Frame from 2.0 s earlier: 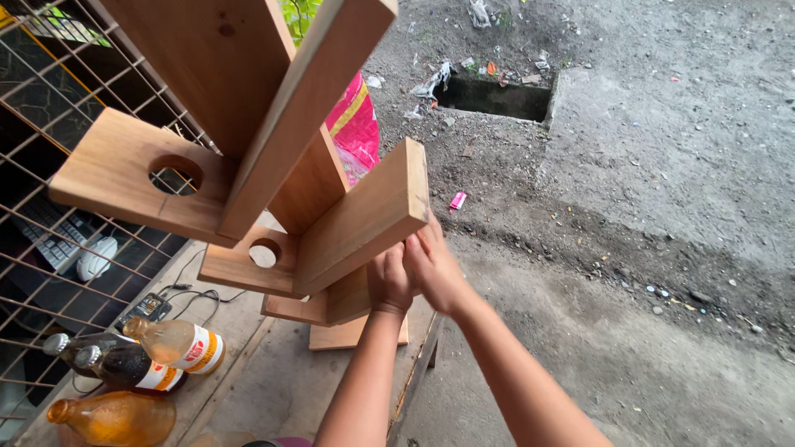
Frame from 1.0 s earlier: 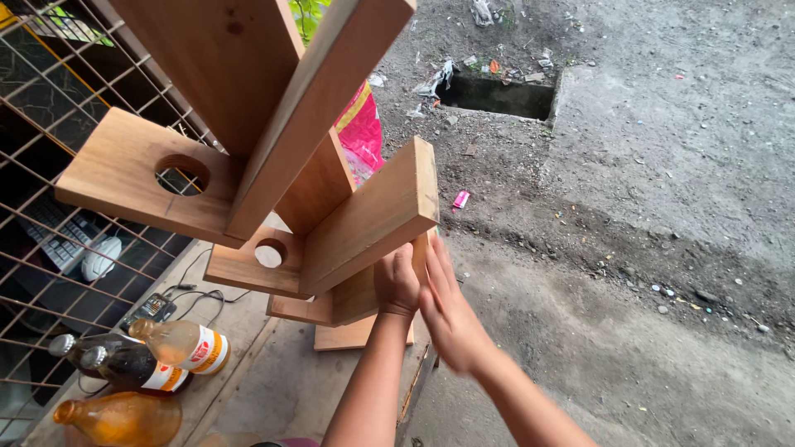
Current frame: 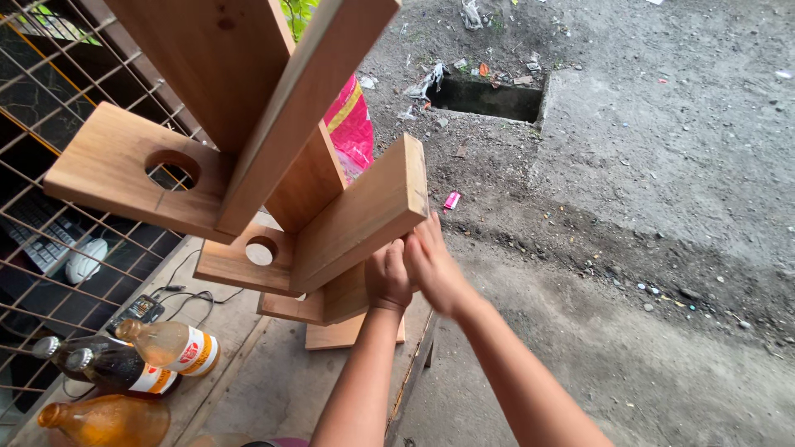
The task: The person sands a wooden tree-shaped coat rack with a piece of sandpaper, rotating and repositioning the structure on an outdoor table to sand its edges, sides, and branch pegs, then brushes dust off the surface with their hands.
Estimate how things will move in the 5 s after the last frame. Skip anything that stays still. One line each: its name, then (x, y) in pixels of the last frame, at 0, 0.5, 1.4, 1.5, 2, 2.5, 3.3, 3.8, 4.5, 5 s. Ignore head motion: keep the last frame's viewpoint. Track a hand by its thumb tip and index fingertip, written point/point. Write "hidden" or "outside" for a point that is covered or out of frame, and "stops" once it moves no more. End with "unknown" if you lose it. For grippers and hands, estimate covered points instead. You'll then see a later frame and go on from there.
piece of reddish-brown sandpaper: hidden (421, 268) (427, 245) (427, 243) hidden hidden hidden hidden hidden hidden
right hand: (411, 253)/(406, 225) (423, 264)/(422, 227) (411, 286)/(431, 242) (411, 286)/(429, 241) (414, 276)/(421, 234) (415, 278)/(407, 247) (412, 269)/(407, 235) (414, 254)/(409, 224) (416, 234)/(404, 231) (421, 276)/(421, 236)

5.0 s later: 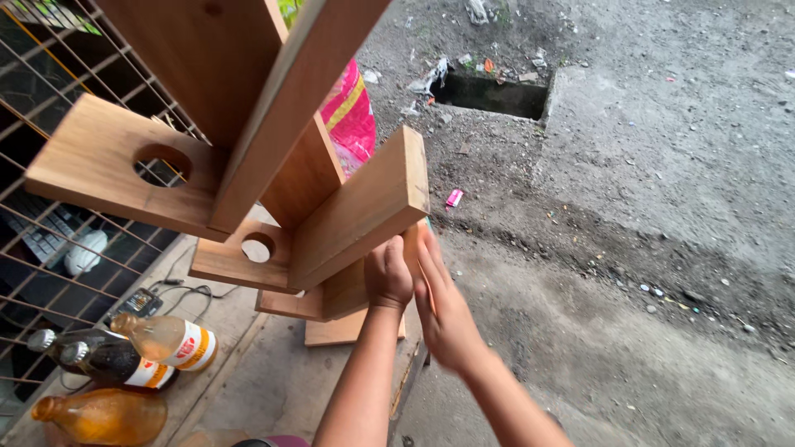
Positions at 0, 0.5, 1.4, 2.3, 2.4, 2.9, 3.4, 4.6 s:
wooden tree-shaped coat rack: (296, 178) (294, 177) (298, 182) (259, 188) (260, 191) (278, 191) (281, 185) (284, 185)
piece of reddish-brown sandpaper: hidden (430, 284) (434, 271) (351, 309) (352, 306) (360, 290) (368, 274) hidden
left hand: (396, 235)/(406, 238) (398, 237)/(407, 240) (368, 274)/(346, 266) (269, 313)/(271, 304) (269, 311)/(271, 306) (268, 324)/(274, 312) (292, 313)/(299, 309) (308, 293)/(312, 306)
right hand: (421, 275)/(422, 234) (420, 270)/(422, 231) (415, 249)/(388, 262) (340, 323)/(326, 298) (335, 320)/(327, 287) (322, 303)/(312, 285) (373, 269)/(360, 250) (356, 320)/(338, 297)

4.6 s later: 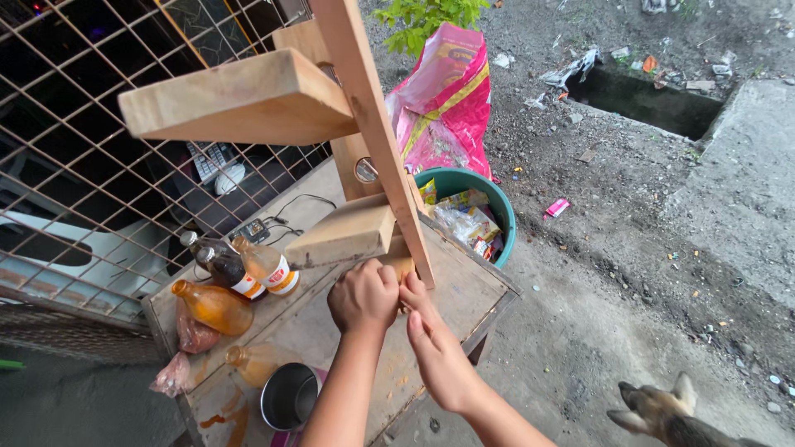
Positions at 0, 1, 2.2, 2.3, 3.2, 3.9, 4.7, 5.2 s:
left hand: (380, 264)/(381, 276) (382, 263)/(379, 260) (381, 266)/(383, 266) (381, 266)/(382, 266) (379, 263)/(382, 262) (378, 258)/(380, 266) stops
right hand: (415, 302)/(405, 276) (416, 281)/(403, 269) (422, 285)/(408, 270) (423, 281)/(406, 276) (422, 283)/(413, 264) (434, 304)/(418, 286) (423, 288)/(409, 264) (420, 285)/(409, 267)

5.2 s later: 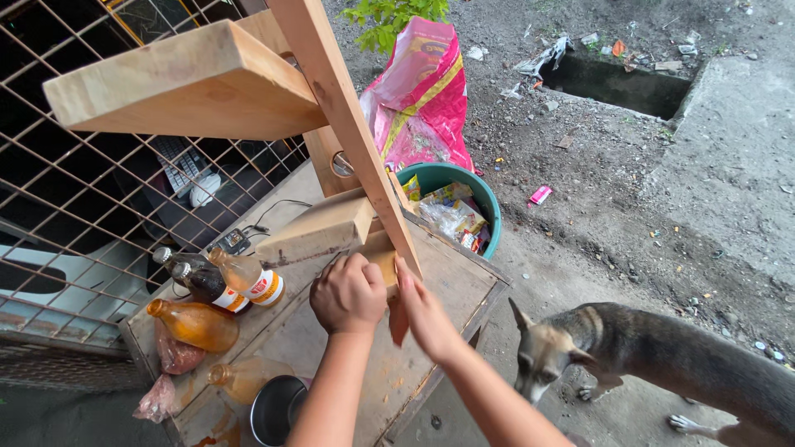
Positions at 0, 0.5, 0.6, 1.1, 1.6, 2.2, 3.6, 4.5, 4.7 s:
piece of reddish-brown sandpaper: (399, 318) (403, 308) (400, 325) (399, 338) (396, 323) (402, 314) (401, 327) (401, 307) (404, 329)

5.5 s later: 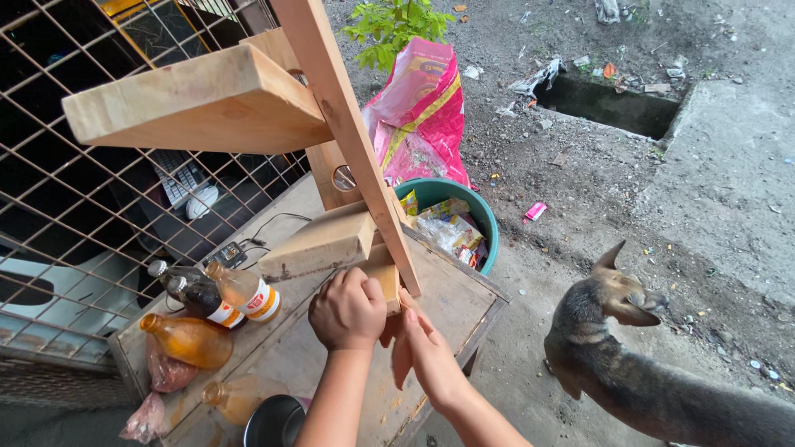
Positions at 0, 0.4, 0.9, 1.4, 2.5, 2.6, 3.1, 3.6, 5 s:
wooden tree-shaped coat rack: (360, 164) (359, 162) (360, 163) (364, 164) (356, 170) (356, 170) (344, 168) (346, 163) (356, 161)
piece of reddish-brown sandpaper: (401, 351) (403, 355) (400, 347) (398, 330) (417, 261) (398, 251) (361, 271) (382, 281) (360, 276)
left hand: (362, 276)/(361, 287) (361, 275)/(361, 287) (362, 276)/(362, 287) (362, 275)/(361, 288) (344, 294)/(316, 269) (337, 270)/(312, 238) (331, 209)/(329, 236) stops
right hand: (411, 301)/(393, 282) (415, 305)/(395, 287) (413, 300)/(395, 277) (410, 293)/(393, 277) (438, 241)/(413, 234) (426, 229)/(400, 220) (383, 240)/(358, 247) (398, 251)/(367, 247) (376, 252)/(360, 236)

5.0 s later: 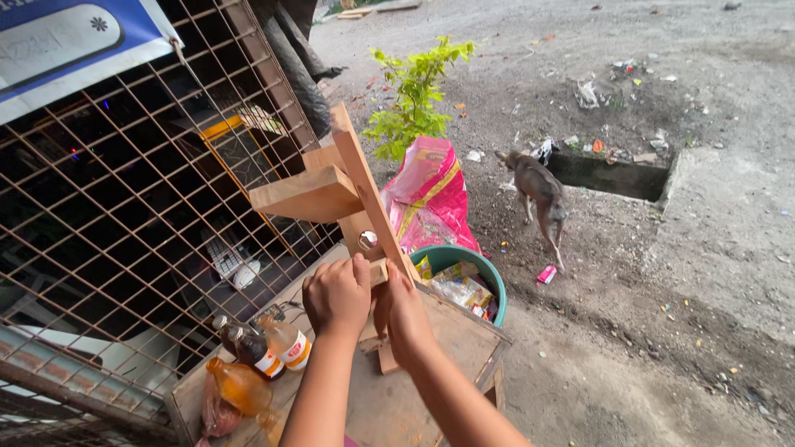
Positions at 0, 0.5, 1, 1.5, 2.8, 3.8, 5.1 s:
piece of reddish-brown sandpaper: (381, 307) (379, 302) (381, 297) (381, 291) (376, 255) (384, 280) (387, 279)
left hand: (358, 255)/(356, 275) (356, 257)/(355, 272) (355, 256)/(358, 268) (357, 256)/(358, 267) (360, 256)/(358, 272) (353, 256)/(352, 259) (356, 253)/(355, 261)
right hand: (393, 287)/(381, 278) (379, 312)/(391, 259) (380, 296)/(392, 258) (379, 303)/(391, 257) (387, 260)/(376, 258) (398, 301)/(385, 245) (388, 306)/(386, 248)

